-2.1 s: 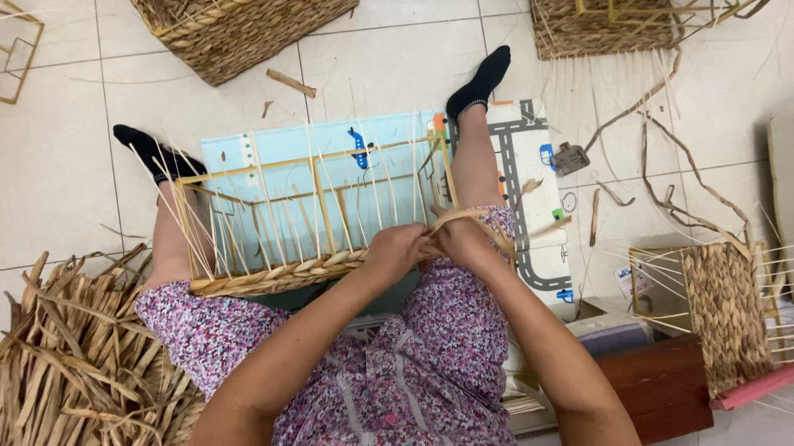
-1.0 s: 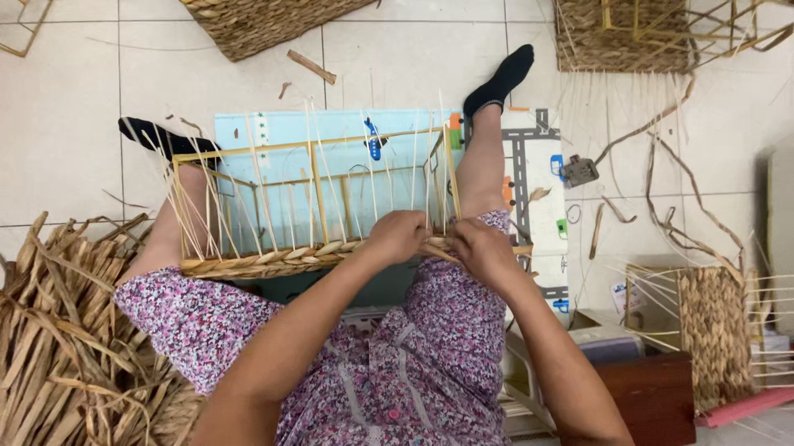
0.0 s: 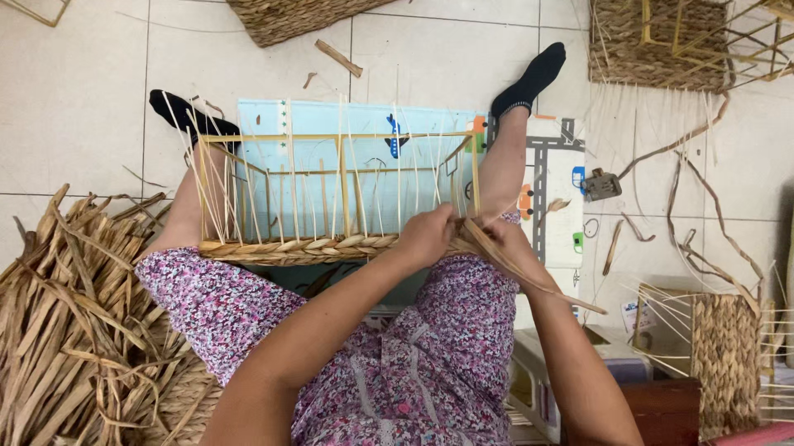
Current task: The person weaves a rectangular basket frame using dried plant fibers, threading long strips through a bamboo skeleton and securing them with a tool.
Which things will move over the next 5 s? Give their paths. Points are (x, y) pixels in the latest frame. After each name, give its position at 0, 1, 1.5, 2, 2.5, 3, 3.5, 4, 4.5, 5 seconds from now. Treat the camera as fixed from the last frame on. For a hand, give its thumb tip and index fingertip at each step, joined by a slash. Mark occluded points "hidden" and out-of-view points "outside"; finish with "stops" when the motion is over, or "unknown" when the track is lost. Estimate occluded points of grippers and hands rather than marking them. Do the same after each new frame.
rectangular basket frame with stakes and woven edge: (340, 198) (367, 186) (372, 187) (353, 195) (353, 195) (353, 195) (353, 195) (353, 195) (353, 195) (348, 191)
long dried fiber strip: hidden hidden (90, 330) (231, 289) (247, 266) (279, 310) (284, 261) (313, 295) (393, 253) (478, 233)
short dried fiber weaving strand: (515, 270) (489, 244) (489, 249) (498, 251) stops
left hand: (452, 224)/(451, 217) (374, 224)/(374, 202) (120, 306)/(110, 317) (159, 304)/(165, 296) (32, 402)/(24, 392) (114, 283)/(106, 280) (280, 270)/(280, 267) (280, 267)/(283, 252) (338, 234)/(339, 226) (434, 222)/(430, 219)
right hand: (467, 235)/(464, 234) (488, 237)/(512, 235) (492, 218)/(502, 211) (292, 296)/(287, 279) (515, 143)/(495, 153) (465, 175)/(467, 198) (285, 247)/(277, 251) (315, 273)/(314, 274) (416, 269)/(418, 239) (554, 256)/(568, 214)

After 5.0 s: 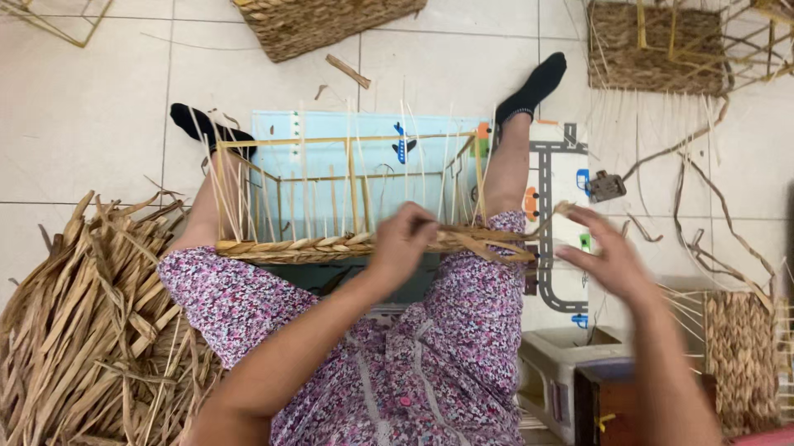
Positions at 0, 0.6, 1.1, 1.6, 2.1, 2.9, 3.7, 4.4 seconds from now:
long dried fiber strip: (478, 235) (504, 249) (509, 252) (511, 248) (525, 251) (518, 245) (522, 217) (510, 257)
short dried fiber weaving strand: (496, 251) (493, 260) (478, 255) (491, 233) (480, 247) (486, 257) hidden hidden
left hand: (434, 226)/(431, 223) (467, 238)/(468, 234) (466, 232)/(469, 227) (474, 233)/(472, 228) (475, 230)/(474, 227) (476, 229)/(476, 224) (479, 230)/(475, 226) (483, 232)/(479, 233)
right hand: (556, 258)/(569, 216) (501, 243)/(501, 237) (477, 243)/(476, 234) (518, 230)/(520, 219) (493, 258)/(496, 249) (493, 273)/(503, 270) (490, 256)/(493, 250) (501, 218)/(500, 215)

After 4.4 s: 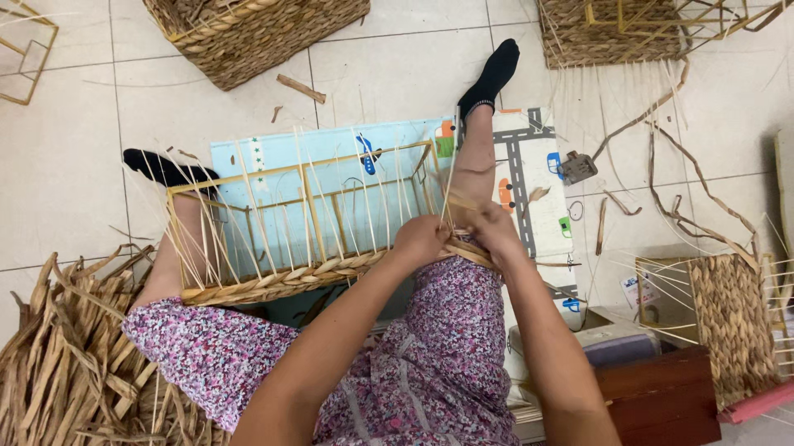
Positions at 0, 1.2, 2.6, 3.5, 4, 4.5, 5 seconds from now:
long dried fiber strip: (478, 251) (494, 251) (483, 191) (417, 201) (302, 339) (255, 297) (249, 309)
left hand: (447, 232)/(444, 233) (446, 239)/(443, 232) (442, 232)/(426, 214) (440, 241)/(443, 231) (406, 241)/(406, 239) (370, 244)/(379, 245) (356, 244)/(365, 247)
right hand: (463, 214)/(463, 211) (459, 262)/(455, 250) (428, 194)/(434, 205) (366, 266)/(368, 237) (366, 301)/(347, 292) (435, 237)/(431, 227) (438, 227)/(441, 223)

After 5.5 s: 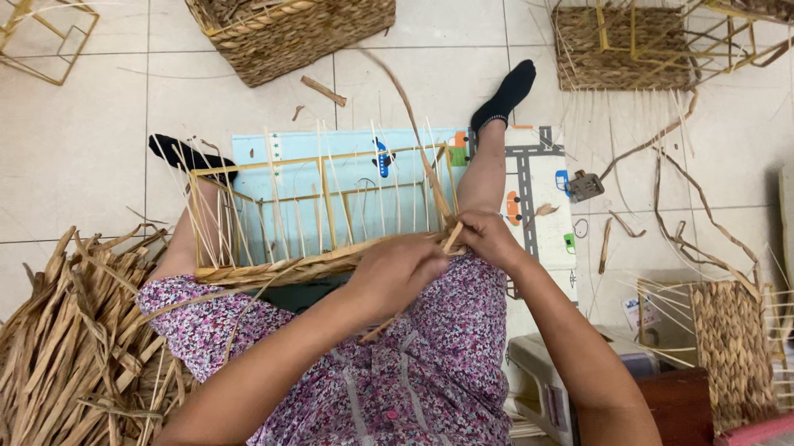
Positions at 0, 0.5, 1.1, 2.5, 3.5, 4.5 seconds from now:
rectangular basket frame with stakes and woven edge: (325, 218) (325, 218) (325, 218) (324, 216) (347, 207) (310, 233)
long dried fiber strip: (267, 285) (284, 298) (284, 304) (291, 297) (332, 312) (276, 351)
left hand: (434, 262)/(433, 256) (428, 244)/(429, 239) (459, 263)/(461, 246) (383, 180)/(346, 150) (180, 388)/(193, 372) (186, 320)/(193, 303)
right hand: (457, 232)/(451, 225) (453, 231)/(450, 226) (456, 234)/(456, 226) (445, 228)/(446, 224) (459, 220)/(457, 221) (349, 288)/(341, 258)

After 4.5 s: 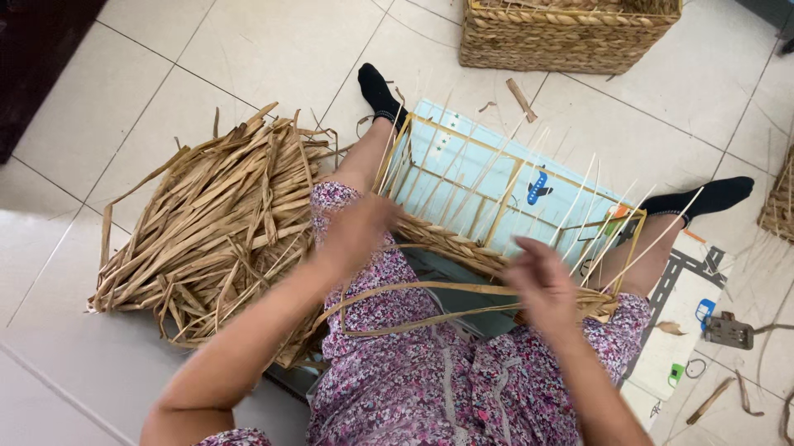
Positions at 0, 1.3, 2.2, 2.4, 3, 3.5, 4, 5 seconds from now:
rectangular basket frame with stakes and woven edge: (506, 213) (489, 207) (487, 213) (485, 210) (494, 211) stops
long dried fiber strip: (428, 287) (453, 293) (458, 265) (459, 256) (503, 195) (521, 202) (509, 195) (509, 191)
left hand: (381, 222)/(391, 213) (519, 245)/(520, 240) (567, 312)/(567, 290) (559, 274)/(559, 270) (577, 303)/(575, 297) (564, 249)/(566, 256) (555, 271)/(557, 269) (561, 294)/(565, 277)
right hand: (512, 275)/(519, 248) (607, 278)/(606, 275) (590, 277)/(588, 278) (590, 277)/(588, 276) (581, 281)/(585, 281) (580, 284)/(585, 279) (580, 273)/(578, 269) (576, 270)/(573, 272)

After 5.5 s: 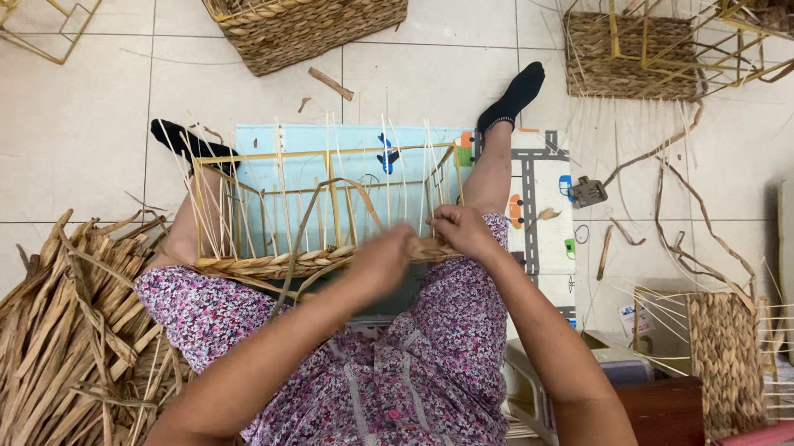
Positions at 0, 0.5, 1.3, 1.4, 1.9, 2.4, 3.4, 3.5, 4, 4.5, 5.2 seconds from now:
long dried fiber strip: (335, 182) (332, 188) (345, 227) (341, 214) (345, 243) (318, 241) (297, 267) (296, 271) (312, 227) (285, 274) (290, 213)
left hand: (400, 255)/(404, 242) (350, 225)/(356, 211) (350, 285)/(354, 264) (351, 262)/(355, 246) (394, 214)/(391, 216) (395, 239)/(390, 234) (380, 245)/(389, 234) (385, 248)/(387, 242) (375, 274)/(378, 256) (366, 300)/(367, 288) (372, 249)/(383, 236)
right hand: (432, 222)/(432, 225) (420, 244)/(419, 235) (419, 235)/(427, 233) (419, 234)/(428, 234) (424, 242)/(423, 237) (416, 237)/(416, 233) (413, 232)/(416, 224) (404, 245)/(407, 232) (400, 245)/(407, 241) (405, 241)/(413, 237) (404, 237)/(405, 229)

